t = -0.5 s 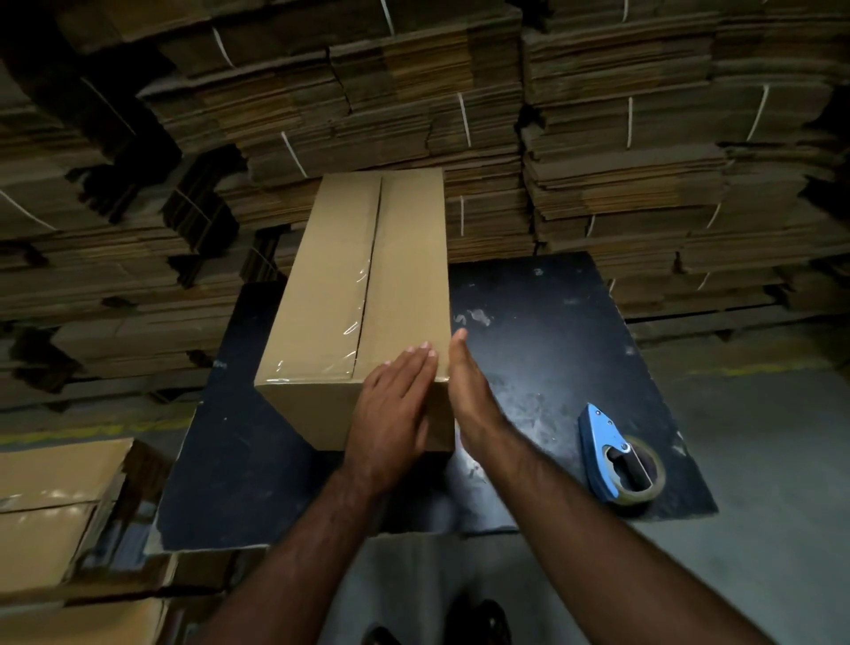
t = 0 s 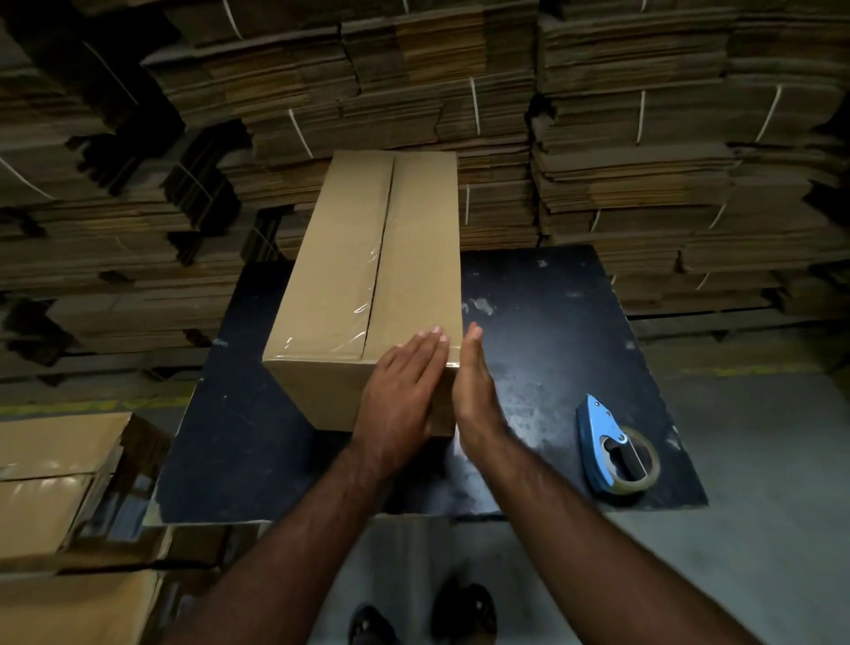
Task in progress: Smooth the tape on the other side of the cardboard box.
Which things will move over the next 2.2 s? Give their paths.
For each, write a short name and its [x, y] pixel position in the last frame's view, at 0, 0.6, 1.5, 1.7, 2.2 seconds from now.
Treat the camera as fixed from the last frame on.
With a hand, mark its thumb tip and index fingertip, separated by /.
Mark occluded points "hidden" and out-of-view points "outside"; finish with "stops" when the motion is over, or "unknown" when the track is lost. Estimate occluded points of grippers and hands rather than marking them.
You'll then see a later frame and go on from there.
taped brown cardboard box: [375, 285] [363, 289] [362, 311] [386, 330] [416, 338]
left hand: [438, 404]/[442, 344] [410, 407]/[439, 349] [297, 358]/[288, 331] [320, 384]/[305, 353] [335, 382]/[313, 352]
right hand: [472, 322]/[459, 326] [440, 366]/[463, 320] [460, 351]/[466, 350] [495, 373]/[506, 358] [477, 389]/[527, 345]

